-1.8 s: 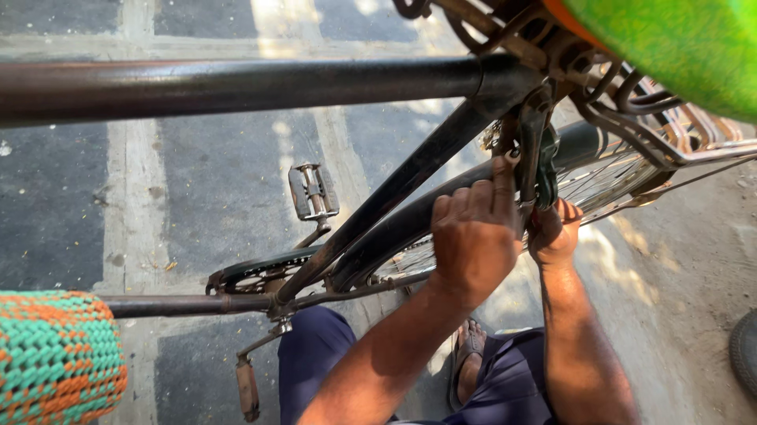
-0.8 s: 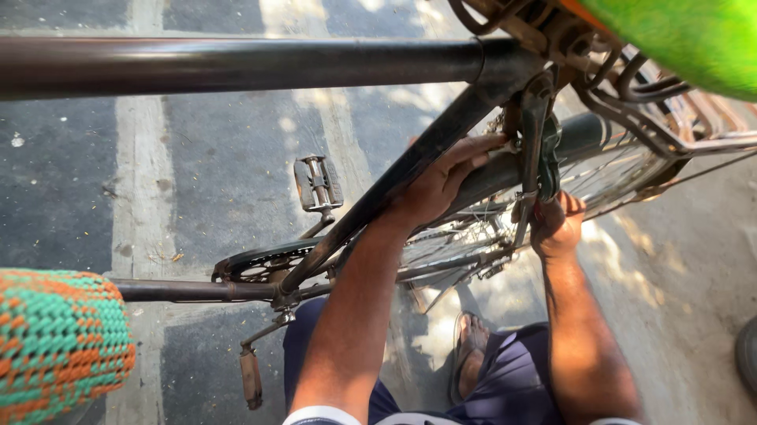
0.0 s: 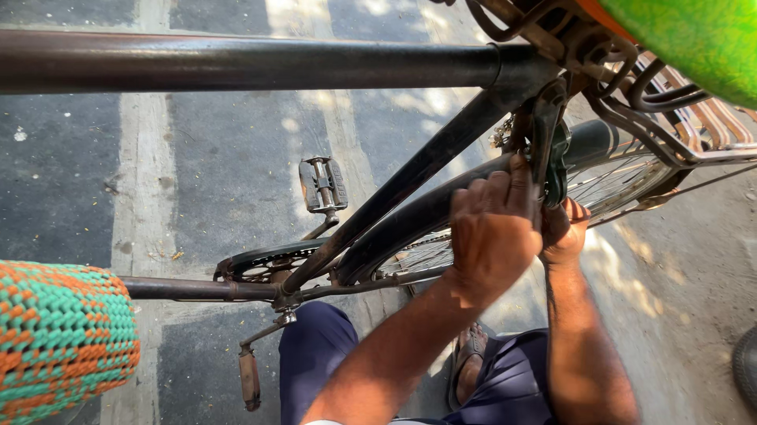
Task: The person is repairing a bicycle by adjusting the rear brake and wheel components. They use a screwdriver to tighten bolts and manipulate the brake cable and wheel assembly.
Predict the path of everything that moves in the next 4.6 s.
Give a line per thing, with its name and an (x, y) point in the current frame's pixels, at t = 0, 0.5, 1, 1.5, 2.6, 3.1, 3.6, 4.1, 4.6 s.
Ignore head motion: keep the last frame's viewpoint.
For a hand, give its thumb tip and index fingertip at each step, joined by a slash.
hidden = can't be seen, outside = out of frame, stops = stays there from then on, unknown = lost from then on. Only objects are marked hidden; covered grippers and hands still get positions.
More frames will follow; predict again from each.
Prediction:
left hand: (529, 198)/(514, 154) (492, 160)/(503, 138) (523, 189)/(510, 155) (506, 183)/(512, 152) (523, 186)/(516, 152) (494, 171)/(499, 144) (515, 175)/(499, 148) (524, 179)/(511, 145) (502, 179)/(507, 146)
right hand: (554, 200)/(538, 205) (535, 199)/(534, 203) (549, 195)/(537, 205) (557, 203)/(539, 209) (542, 199)/(535, 203) (553, 197)/(538, 207) (542, 192)/(533, 196) (528, 194)/(529, 196) (545, 196)/(531, 201)

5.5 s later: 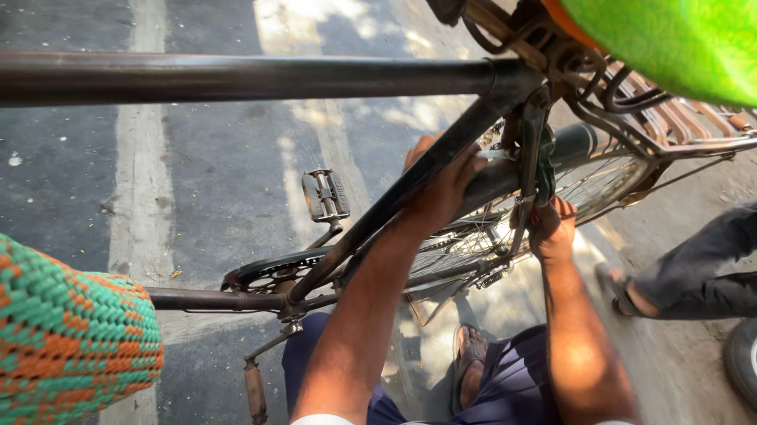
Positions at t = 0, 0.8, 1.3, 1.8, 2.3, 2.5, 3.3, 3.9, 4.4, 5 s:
small steel wrench: (491, 155) (478, 166) (478, 174) (501, 151) hidden hidden hidden (488, 154) (490, 151) (488, 143)
left hand: (482, 158)/(471, 145) (487, 203)/(458, 167) (479, 194)/(461, 167) (509, 178)/(497, 156) (498, 179)/(497, 150) (489, 171)/(488, 151) (497, 176)/(507, 144) (503, 175)/(491, 158) (494, 175)/(487, 155) (487, 147)/(468, 143)
right hand: (531, 199)/(525, 205) (544, 201)/(533, 207) (534, 201)/(525, 197) (535, 197)/(522, 189) (512, 196)/(507, 187) (509, 190)/(504, 183) (509, 193)/(495, 194) (523, 202)/(512, 206) (531, 198)/(514, 203) (532, 196)/(518, 203)

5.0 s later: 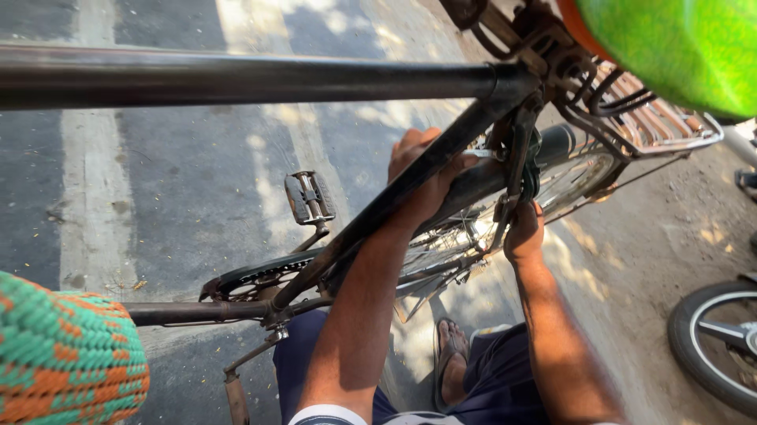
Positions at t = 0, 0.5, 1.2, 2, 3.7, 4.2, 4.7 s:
large red-handled screwdriver: hidden hidden hidden hidden (422, 327) (427, 379) (529, 395)
left hand: (477, 157)/(457, 153) (496, 189)/(484, 163) (495, 185)/(489, 163) (472, 177)/(486, 153) unknown
right hand: (513, 203)/(500, 210) (507, 206)/(500, 209) (508, 205)/(499, 209) (505, 204)/(494, 209) (428, 346)/(429, 343) (423, 409)/(424, 413) (518, 417)/(519, 419)

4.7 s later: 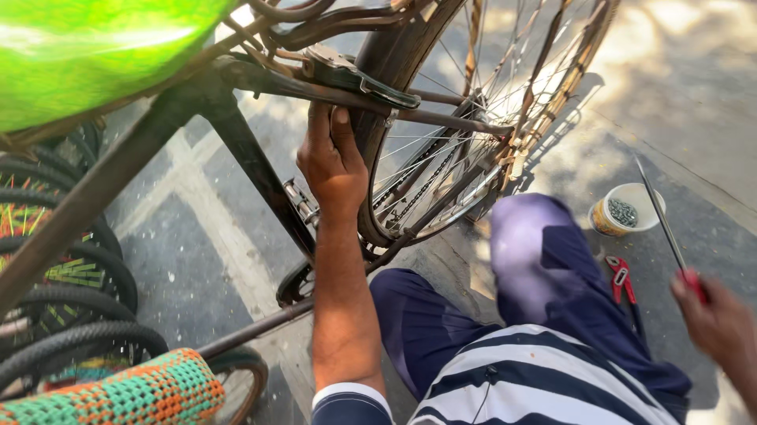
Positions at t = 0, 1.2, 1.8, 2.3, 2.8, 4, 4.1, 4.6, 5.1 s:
large red-handled screwdriver: (677, 254) (529, 65) (535, 36) (531, 29) (543, 19) (532, 33) (517, 51) (494, 101) (528, 80)
small steel wrench: hidden (320, 116) (338, 107) (327, 105) (343, 102) (357, 85) (369, 76) hidden hidden
left hand: (341, 110)/(329, 84) (328, 122)/(307, 91) (343, 105)/(329, 80) (333, 106)/(325, 86) (348, 105)/(349, 87) (373, 90)/(361, 76) (378, 84)/(367, 59) (396, 97)/(389, 81) (408, 90)/(392, 65)
right hand: (670, 285)/(682, 285) (580, 64)/(559, 38) (571, 38)/(562, 20) (571, 36)/(549, 20) (581, 15)/(556, 7) (578, 22)/(565, 21) (566, 39)/(554, 43) (534, 97)/(534, 104) (522, 110)/(542, 78)

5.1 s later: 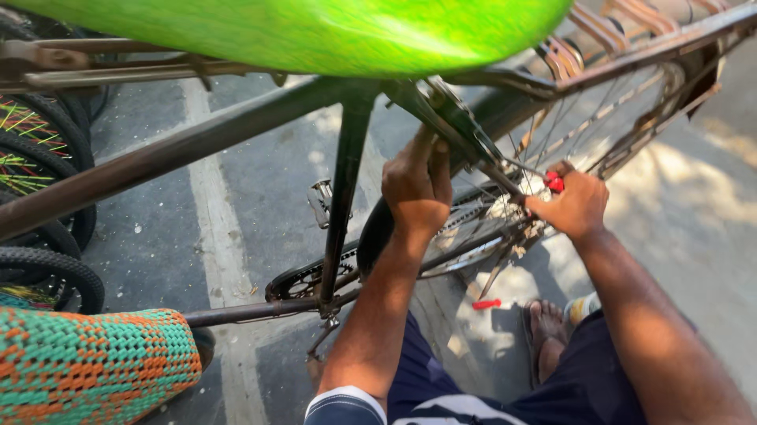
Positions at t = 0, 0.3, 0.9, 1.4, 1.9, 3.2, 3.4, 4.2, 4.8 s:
small steel wrench: hidden hidden (448, 134) (446, 135) hidden (434, 132) stops
left hand: (443, 139)/(440, 109) (445, 144)/(445, 111) (442, 151)/(442, 132) (438, 171)/(438, 132) (463, 169)/(433, 136) (438, 161)/(432, 131) (435, 159)/(430, 133) (435, 142)/(428, 126) (437, 155)/(430, 136)
right hand: (522, 199)/(550, 179) (498, 204)/(534, 183) (513, 189)/(541, 193) (510, 188)/(537, 193) (523, 182)/(536, 181) (507, 186)/(530, 192) stops

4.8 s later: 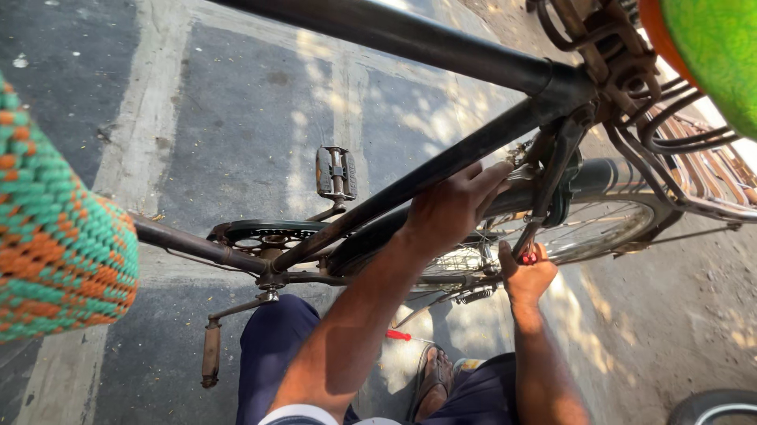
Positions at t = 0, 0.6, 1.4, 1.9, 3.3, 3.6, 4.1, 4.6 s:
left hand: (508, 190)/(510, 170) (543, 204)/(531, 177) (516, 186)/(526, 160) (517, 199)/(521, 169) (514, 203)/(530, 171) (510, 181)/(510, 168) (509, 180)/(501, 170) (527, 207)/(520, 177)

